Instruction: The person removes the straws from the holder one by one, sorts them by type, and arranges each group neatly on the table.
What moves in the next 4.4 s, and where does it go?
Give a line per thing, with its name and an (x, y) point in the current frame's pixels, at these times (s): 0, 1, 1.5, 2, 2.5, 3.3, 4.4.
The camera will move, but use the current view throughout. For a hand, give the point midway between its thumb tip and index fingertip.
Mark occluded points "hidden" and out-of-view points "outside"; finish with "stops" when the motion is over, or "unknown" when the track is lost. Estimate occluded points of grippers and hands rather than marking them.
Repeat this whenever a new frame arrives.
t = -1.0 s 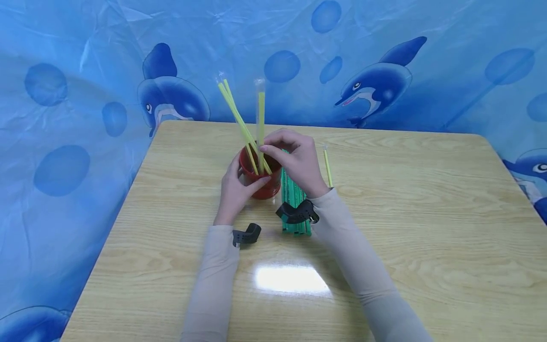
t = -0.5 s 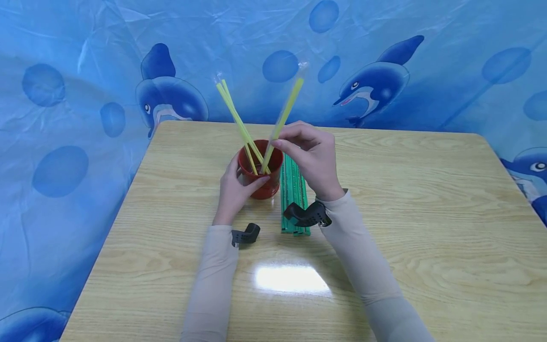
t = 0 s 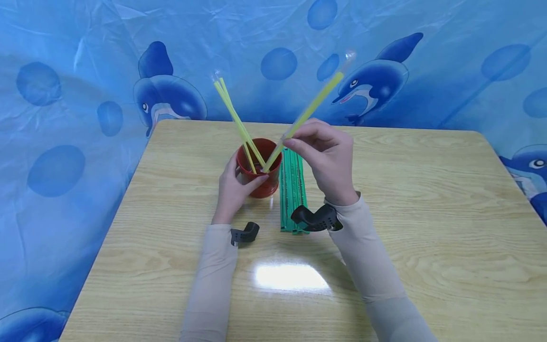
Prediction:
yellow wrapped straw: (301, 122) (349, 132) (359, 144) (363, 166) (355, 174) (343, 187) (339, 193)
right hand: (291, 138) (341, 148) (355, 158) (362, 169) (356, 172) (346, 178) (342, 186)

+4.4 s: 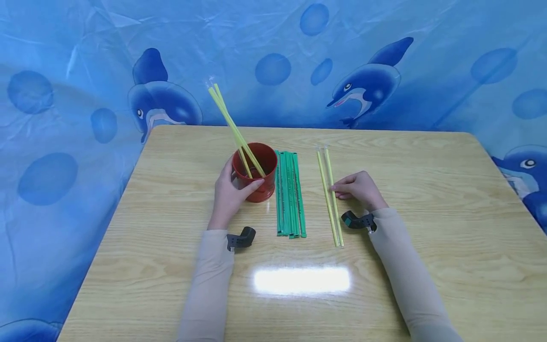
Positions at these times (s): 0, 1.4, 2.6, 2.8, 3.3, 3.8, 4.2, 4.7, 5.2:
right hand: (337, 188) (336, 185) (318, 168) (310, 165) (294, 162) (285, 160) (271, 154) (250, 143) (246, 146)

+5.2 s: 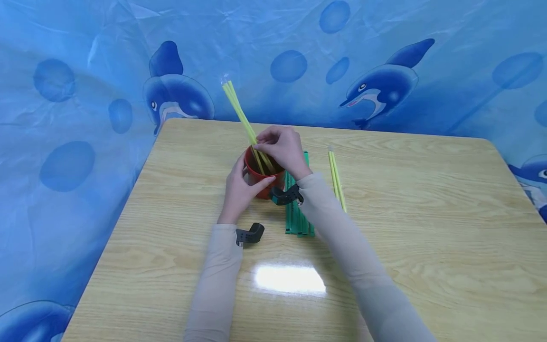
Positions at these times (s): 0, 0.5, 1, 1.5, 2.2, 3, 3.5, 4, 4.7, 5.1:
yellow wrapped straw: (247, 128) (246, 130) (247, 128) (265, 120) (291, 108) (325, 99) (340, 102) (353, 105) (373, 119) (383, 121)
right hand: (260, 143) (258, 148) (261, 147) (273, 140) (289, 131) (314, 125) (326, 126) (337, 128) (360, 139) (371, 141)

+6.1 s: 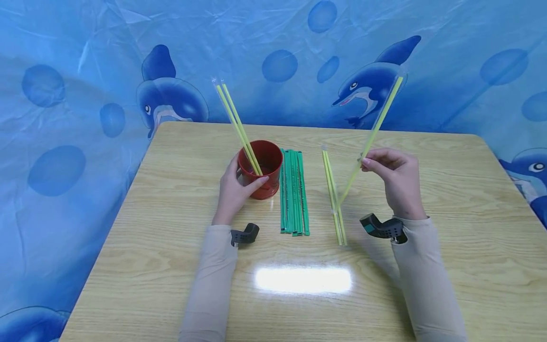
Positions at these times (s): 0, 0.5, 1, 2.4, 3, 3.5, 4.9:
yellow wrapped straw: (370, 143) (368, 158) (362, 167) (347, 190) (344, 194) (344, 197) (340, 197)
right hand: (368, 157) (369, 166) (366, 171) (352, 186) stops

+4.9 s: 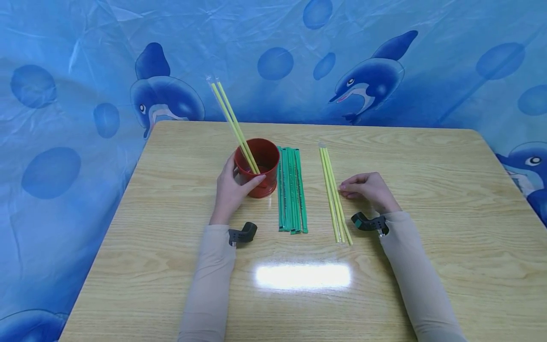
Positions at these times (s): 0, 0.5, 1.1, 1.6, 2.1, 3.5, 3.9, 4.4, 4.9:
yellow wrapped straw: (239, 128) (239, 128) (239, 128) (239, 128) (239, 128) (235, 128) (234, 128) (237, 128) (249, 119)
right hand: (346, 186) (339, 180) (305, 165) (277, 154) (259, 145) (245, 144) (246, 145) (248, 145) (254, 138)

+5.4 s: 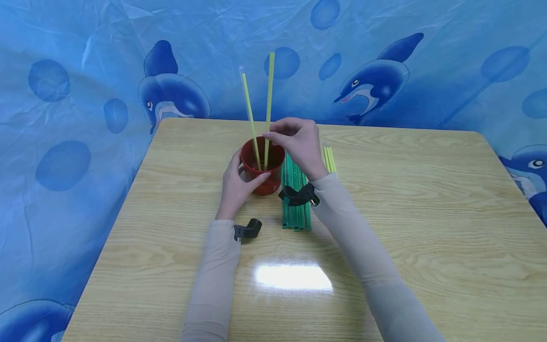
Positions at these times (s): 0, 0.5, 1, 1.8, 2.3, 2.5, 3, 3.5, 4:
yellow wrapped straw: (269, 111) (290, 104) (308, 100) (343, 98) (350, 107) (352, 110) (359, 133) (362, 154) (358, 175)
right hand: (270, 131) (287, 125) (301, 121) (328, 119) (338, 125) (342, 129) (359, 144) (363, 159) (361, 173)

